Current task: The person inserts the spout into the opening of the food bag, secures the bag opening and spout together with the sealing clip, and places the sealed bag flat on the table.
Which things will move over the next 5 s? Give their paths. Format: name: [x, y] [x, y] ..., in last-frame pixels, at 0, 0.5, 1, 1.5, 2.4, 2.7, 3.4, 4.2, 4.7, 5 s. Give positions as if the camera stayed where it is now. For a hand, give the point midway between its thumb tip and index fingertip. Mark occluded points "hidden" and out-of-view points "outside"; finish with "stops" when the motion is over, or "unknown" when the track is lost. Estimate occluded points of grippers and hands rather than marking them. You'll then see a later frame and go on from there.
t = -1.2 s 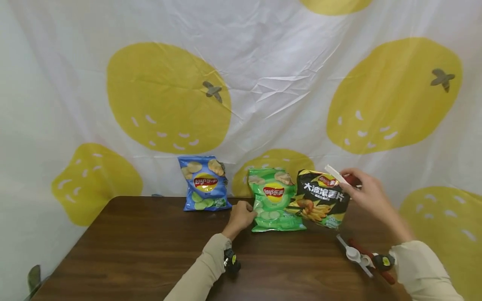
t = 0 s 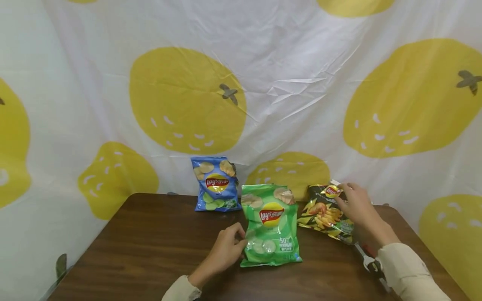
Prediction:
green chip bag: [270, 226] [270, 236] [267, 259] [264, 262] [262, 261] [261, 261] [261, 263] [258, 258] stops
gray-blue sealing clip: [369, 263] [369, 263] [369, 263] [366, 260] [362, 255] [363, 254] [319, 273] [266, 299] outside outside
white plastic spout: [369, 262] [369, 262] [369, 262] [368, 261] [367, 260] [369, 259] [328, 270] [276, 296] outside outside
left hand: [248, 235] [247, 247] [242, 266] [239, 266] [237, 269] [238, 267] [238, 242] [260, 289] [256, 299] [254, 300]
right hand: [332, 190] [297, 230] [300, 254] [338, 250] [363, 257] [363, 255] [320, 267] [270, 289] [267, 299] outside

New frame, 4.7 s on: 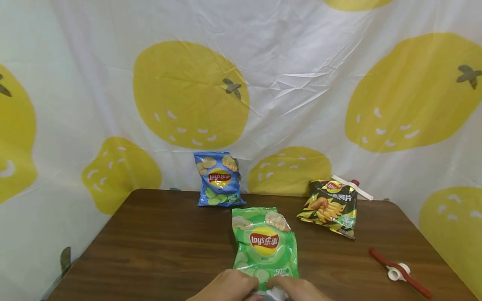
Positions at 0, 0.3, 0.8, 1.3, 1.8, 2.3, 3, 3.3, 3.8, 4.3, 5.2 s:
green chip bag: [265, 249] [265, 249] [265, 249] [265, 249] [265, 249] [265, 249] [263, 250] [263, 250] [263, 250] [262, 241] [252, 240]
white plastic spout: [277, 293] [274, 297] [274, 294] [271, 294] [270, 295] [269, 290] [302, 217] [302, 219] [285, 246] [286, 237] [283, 245]
right hand: [270, 291] [268, 294] [269, 290] [268, 286] [269, 289] [271, 282] [301, 211] [301, 211] [284, 233] [284, 228] [278, 238]

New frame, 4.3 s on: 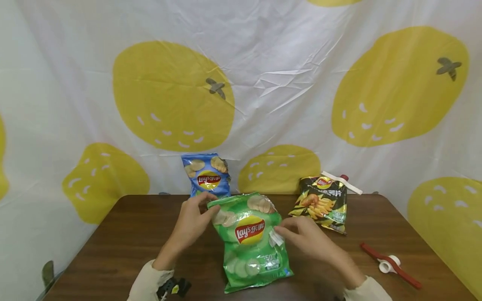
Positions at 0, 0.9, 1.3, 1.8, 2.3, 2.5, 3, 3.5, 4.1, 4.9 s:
green chip bag: [251, 242] [239, 243] [240, 243] [240, 245] [239, 246] [240, 246] [239, 248] [239, 248] [247, 253] [250, 254]
white plastic spout: [276, 237] [273, 245] [277, 224] [274, 219] [274, 222] [271, 222] stops
left hand: [224, 200] [230, 211] [232, 212] [233, 213] [233, 214] [234, 214] [235, 214] [236, 213] [254, 213] [254, 212]
right hand: [275, 227] [269, 238] [277, 218] [275, 212] [273, 217] [271, 218] [269, 217] stops

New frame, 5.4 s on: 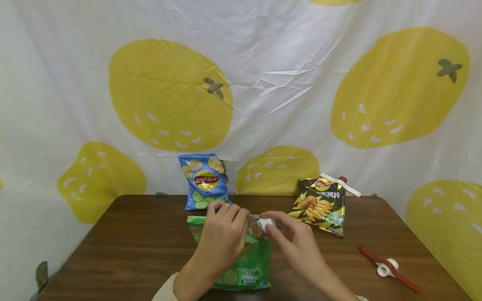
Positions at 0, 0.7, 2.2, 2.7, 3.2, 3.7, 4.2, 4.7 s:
left hand: [250, 213] [255, 213] [270, 222] [265, 219] [254, 220] [254, 220] [254, 218] [255, 215]

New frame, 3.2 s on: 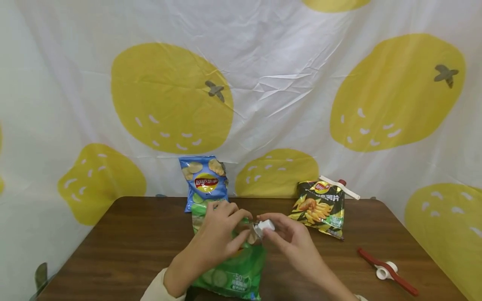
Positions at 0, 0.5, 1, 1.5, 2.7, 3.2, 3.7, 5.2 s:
green chip bag: [240, 264] [242, 265] [244, 265] [246, 263] [249, 267] [252, 266] [251, 266] [253, 257]
left hand: [253, 221] [254, 222] [253, 220] [255, 216] [265, 227] [267, 227] [266, 227] [260, 219]

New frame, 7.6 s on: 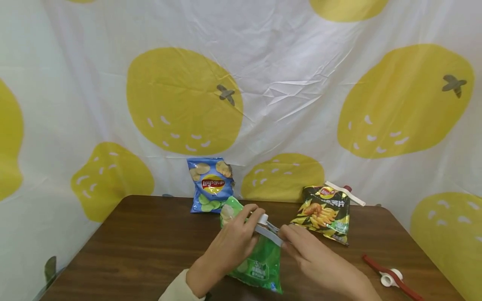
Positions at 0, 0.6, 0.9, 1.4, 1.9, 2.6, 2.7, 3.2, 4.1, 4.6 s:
green chip bag: [258, 255] [264, 259] [265, 259] [265, 259] [267, 257] [268, 252] [268, 253] [261, 254] [258, 264] [255, 269]
white plastic spout: [263, 220] [269, 223] [268, 222] [269, 227] [272, 226] [279, 222] [279, 222] [278, 223] [278, 230] [278, 237]
left hand: [264, 217] [269, 220] [268, 221] [269, 224] [271, 223] [266, 215] [264, 213] [258, 216] [260, 221] [259, 228]
right hand: [280, 239] [275, 233] [273, 230] [270, 222] [270, 224] [276, 219] [276, 219] [274, 220] [269, 226] [266, 235]

